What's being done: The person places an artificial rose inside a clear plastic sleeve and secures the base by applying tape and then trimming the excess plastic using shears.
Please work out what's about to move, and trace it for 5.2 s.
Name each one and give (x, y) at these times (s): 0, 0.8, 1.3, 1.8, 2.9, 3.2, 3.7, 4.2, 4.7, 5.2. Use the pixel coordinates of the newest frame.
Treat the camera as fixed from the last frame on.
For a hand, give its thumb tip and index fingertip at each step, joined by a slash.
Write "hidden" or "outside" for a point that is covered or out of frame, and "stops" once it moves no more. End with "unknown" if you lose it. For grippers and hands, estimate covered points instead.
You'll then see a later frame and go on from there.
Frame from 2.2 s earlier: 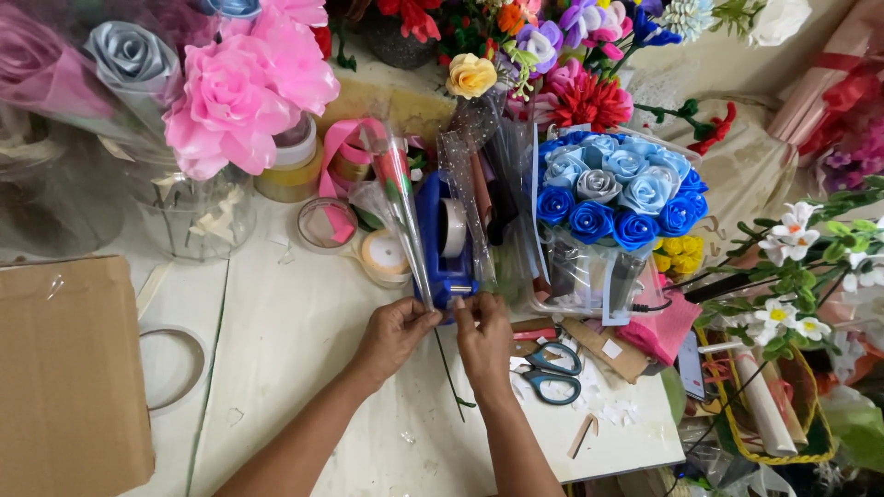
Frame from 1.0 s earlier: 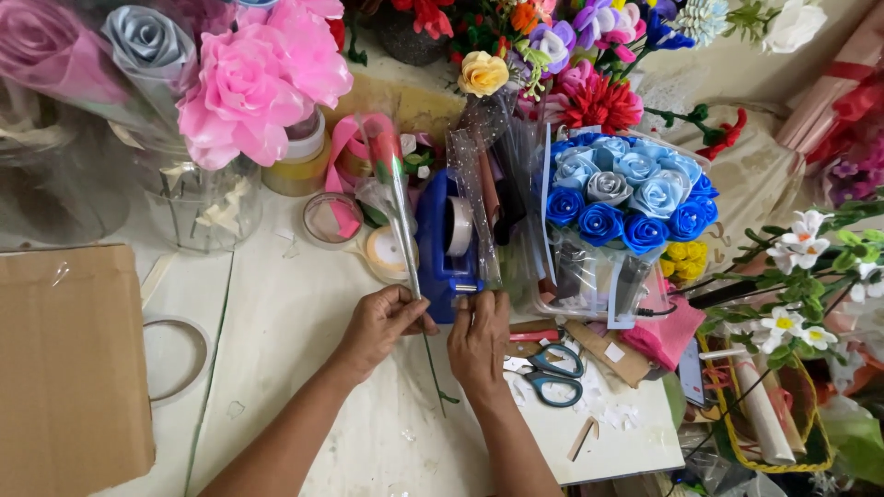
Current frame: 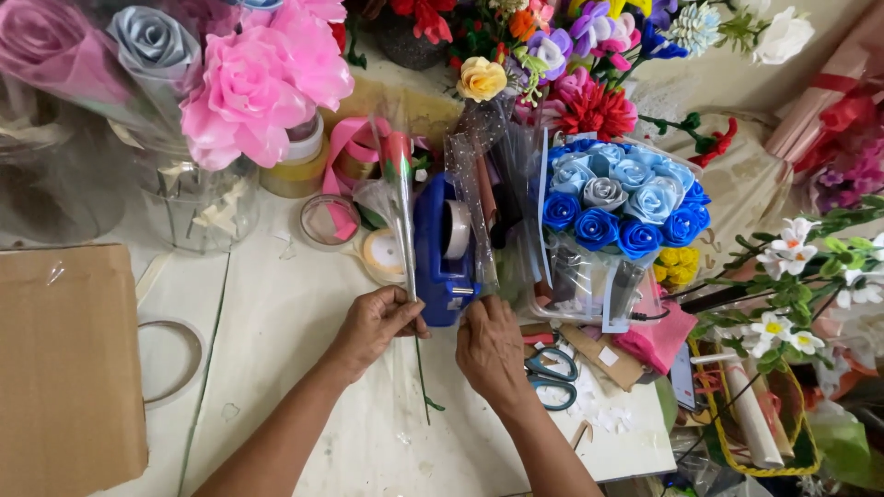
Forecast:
red artificial rose in clear plastic sleeve: (402, 221) (387, 211) (398, 224) (284, 299) (200, 446) (207, 441) (196, 339) (218, 326) (245, 295) (263, 287)
small piece of clear tape: (470, 301) (430, 311) (445, 326) (456, 336) (386, 349) hidden hidden hidden hidden hidden
left hand: (421, 304)/(422, 308) (413, 301)/(422, 297) (434, 324)/(439, 308) (443, 340)/(443, 332) (386, 367)/(384, 358) (381, 364)/(388, 343) (379, 366)/(382, 360) (388, 358)/(385, 353) (400, 355)/(392, 351) (390, 362)/(395, 358)
right hand: (466, 319)/(471, 324) (435, 314)/(438, 329) (456, 325)/(454, 333) (474, 343)/(469, 349) (391, 338)/(395, 351) (387, 338)/(388, 354) (386, 345)/(381, 363) (406, 358)/(406, 365) stops

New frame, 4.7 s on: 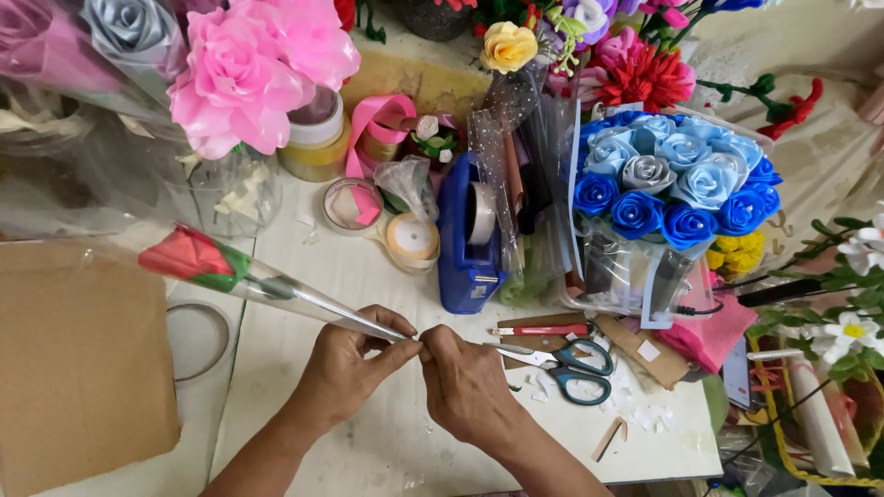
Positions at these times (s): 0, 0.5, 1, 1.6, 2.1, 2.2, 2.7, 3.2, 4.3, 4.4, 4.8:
red artificial rose in clear plastic sleeve: (262, 282) (281, 274) (273, 299) (272, 317) (289, 310) (303, 290) (310, 275) (291, 287) (302, 259) (302, 261) (314, 266)
left hand: (418, 345)/(410, 340) (408, 351)/(414, 347) (402, 362)/(409, 357) (403, 363)/(408, 365) (416, 366)/(420, 371) (416, 365)/(422, 367) (409, 366)/(415, 363) (409, 355)/(413, 357) (418, 351)/(423, 354) (420, 351)/(424, 354) (421, 361)/(422, 365)
right hand: (431, 349)/(434, 357) (430, 352)/(431, 354) (423, 364)/(420, 350) (432, 363)/(420, 354) (430, 362)/(430, 390) (428, 359)/(438, 384) (424, 363)/(429, 383) (439, 357)/(427, 352) (431, 361)/(430, 380) (437, 364)/(434, 369) (425, 384)/(422, 374)

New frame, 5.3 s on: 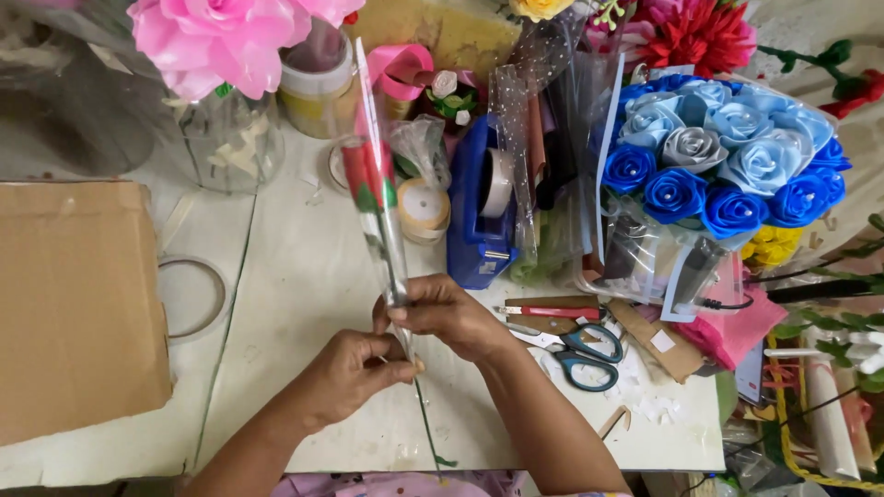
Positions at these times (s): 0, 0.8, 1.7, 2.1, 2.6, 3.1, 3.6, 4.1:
red artificial rose in clear plastic sleeve: (380, 221) (395, 183) (423, 190) (424, 172) (381, 160) (436, 194) (167, 311) (97, 342)
left hand: (416, 369)/(416, 376) (387, 315)/(394, 310) (391, 315)/(405, 323) (407, 305)/(409, 312) (401, 299)/(417, 315) (437, 352)/(443, 361) (395, 373)/(421, 362) (365, 379)/(384, 336)
right hand: (389, 316)/(382, 328) (378, 268)/(379, 267) (379, 279)/(372, 268) (400, 259)/(401, 262) (433, 271)/(416, 257) (434, 391)/(426, 406) (403, 377)/(380, 375) (415, 353)/(412, 371)

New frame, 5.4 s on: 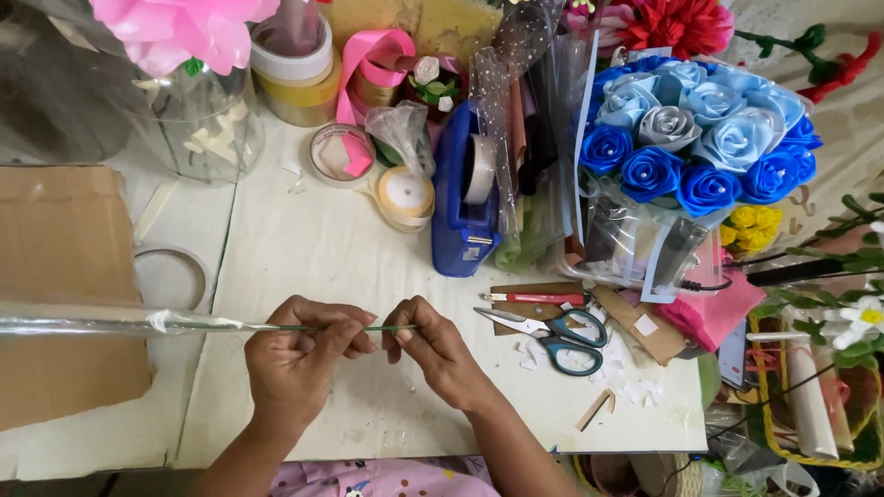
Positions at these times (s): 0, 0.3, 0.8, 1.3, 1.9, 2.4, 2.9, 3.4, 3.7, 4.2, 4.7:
red artificial rose in clear plastic sleeve: (117, 320) (138, 378) (147, 384) (189, 331) (236, 297) (211, 219) (189, 199) (172, 198) (180, 195) (193, 166) (196, 161)
scissors with blue and black handles: (548, 333) (548, 333) (548, 333) (548, 333) (545, 332) (578, 329) (533, 349) (512, 350) (497, 333) (492, 305) (494, 311)
left hand: (351, 318)/(351, 328) (352, 324)/(370, 302) (353, 314)/(365, 296) (364, 326)/(372, 325) (412, 298)/(421, 293) (442, 232)/(451, 231) (461, 225)/(472, 224) (452, 220)/(464, 222) (457, 228)/(473, 237) (466, 232)/(480, 241) (477, 247)/(484, 253)
right hand: (400, 326)/(400, 340) (416, 321)/(415, 331) (408, 336)/(413, 348) (402, 327)/(377, 332) (565, 349)/(572, 325) (596, 368)/(605, 338) (517, 392)/(485, 375) (502, 384)/(469, 388) (496, 351)/(451, 354) (486, 334)/(454, 301) (477, 337)/(462, 310)

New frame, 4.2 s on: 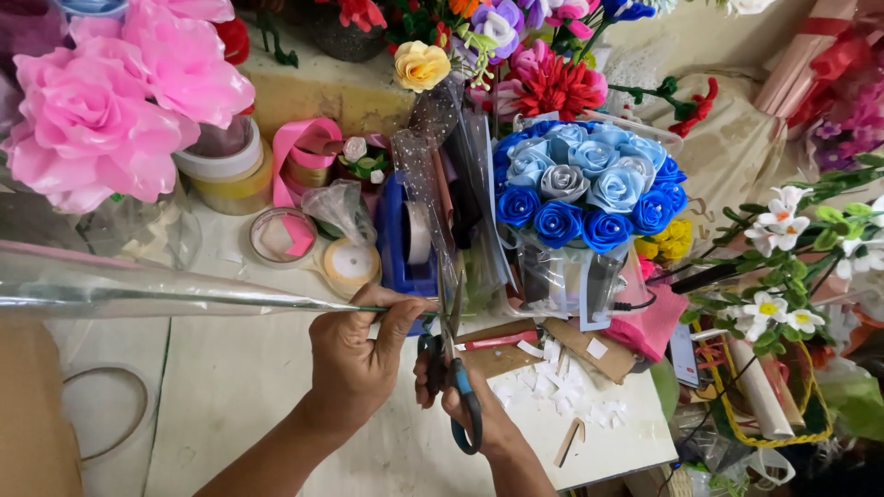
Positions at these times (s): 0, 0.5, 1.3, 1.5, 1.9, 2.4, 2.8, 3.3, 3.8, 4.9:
red artificial rose in clear plastic sleeve: (138, 290) (140, 282) (166, 298) (172, 288) (172, 272) (187, 284) (235, 253) (207, 275) (262, 256) (150, 313)
scissors with blue and black handles: (450, 362) (454, 367) (470, 374) (470, 374) (472, 374) (474, 376) (480, 381) (480, 380) (483, 381) (492, 371)
left hand: (411, 302)/(427, 306) (425, 313)/(433, 316) (450, 332)/(448, 338) (453, 331)/(448, 341) (454, 333)/(449, 346) (457, 334)/(452, 347) (466, 339)/(448, 362) (463, 340)/(457, 359) (468, 346)/(452, 368) (417, 367)/(399, 390)
right hand: (449, 392)/(416, 362) (441, 396)/(425, 369) (437, 392)/(449, 421) (437, 394)/(452, 432) (446, 390)/(448, 431) (440, 398)/(454, 449) (455, 394)/(453, 440) (448, 406)/(459, 444) (466, 402)/(458, 428) (491, 393)/(521, 361)

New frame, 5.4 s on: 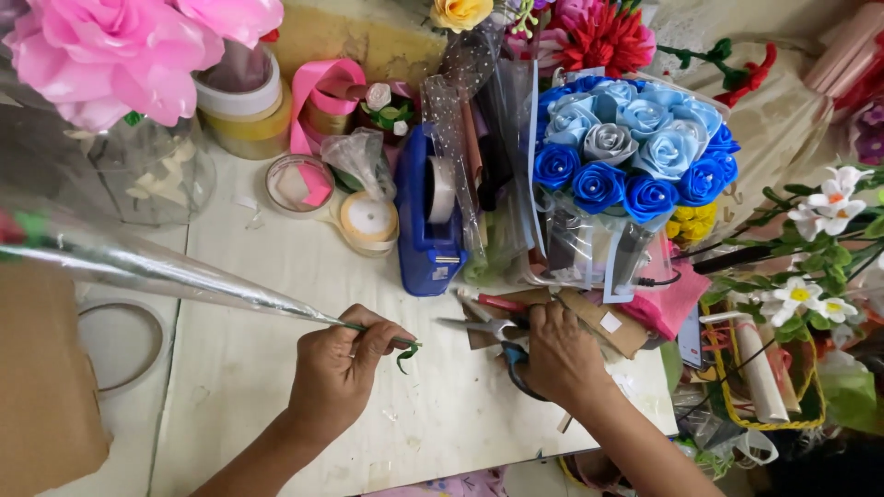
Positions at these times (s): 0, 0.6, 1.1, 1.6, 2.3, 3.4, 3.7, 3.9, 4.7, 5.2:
red artificial rose in clear plastic sleeve: (117, 260) (102, 257) (76, 288) (63, 361) (88, 377) (64, 233) (102, 256) (89, 287) (479, 13) outside
red craft knife: (497, 301) (489, 303) (511, 320) stops
left hand: (389, 327)/(407, 338) (358, 325)/(372, 345) (365, 326)/(384, 335) (363, 323)/(382, 325) (360, 316)/(363, 324) (380, 366)/(361, 360) (380, 383)/(374, 373) (380, 383)/(384, 369) (412, 255)/(437, 256) (395, 177)/(391, 155)
right hand: (507, 356)/(536, 320) (515, 356)/(543, 313) (493, 348)/(508, 310) (376, 347)/(399, 318) (402, 336)/(393, 320) (395, 372)/(388, 374) (393, 377)/(385, 374) (393, 380)/(390, 381) (402, 310)/(424, 304) (384, 252)/(380, 248)

